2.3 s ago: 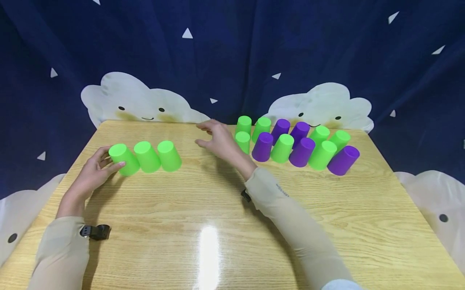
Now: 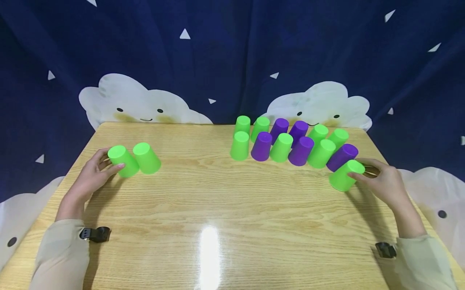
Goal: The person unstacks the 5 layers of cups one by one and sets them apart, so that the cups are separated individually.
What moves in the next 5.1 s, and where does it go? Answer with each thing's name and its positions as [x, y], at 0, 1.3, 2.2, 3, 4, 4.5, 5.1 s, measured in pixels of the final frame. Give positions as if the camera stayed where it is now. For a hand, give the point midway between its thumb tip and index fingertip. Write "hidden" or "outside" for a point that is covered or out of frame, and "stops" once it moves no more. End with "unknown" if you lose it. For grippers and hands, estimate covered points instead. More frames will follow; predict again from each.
green plastic cup: [347, 176] [358, 173] stops
green plastic cup: [147, 159] [147, 159] [147, 159] [155, 152] [266, 138] [319, 168] [321, 174]
green plastic cup: [124, 161] [124, 161] [124, 161] [124, 161] [125, 162] [124, 161] [136, 155]
left hand: [123, 155] [124, 155] [124, 155] [123, 154] [123, 155] [124, 155] [138, 150]
right hand: [355, 167] [230, 139] [139, 147] [150, 145] [268, 132] [322, 160] [327, 165]

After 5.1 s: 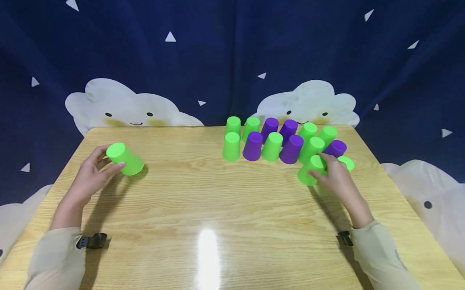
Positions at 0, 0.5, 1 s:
green plastic cup: [126, 159] [236, 149] [289, 166]
left hand: [127, 154] [237, 145] [292, 160]

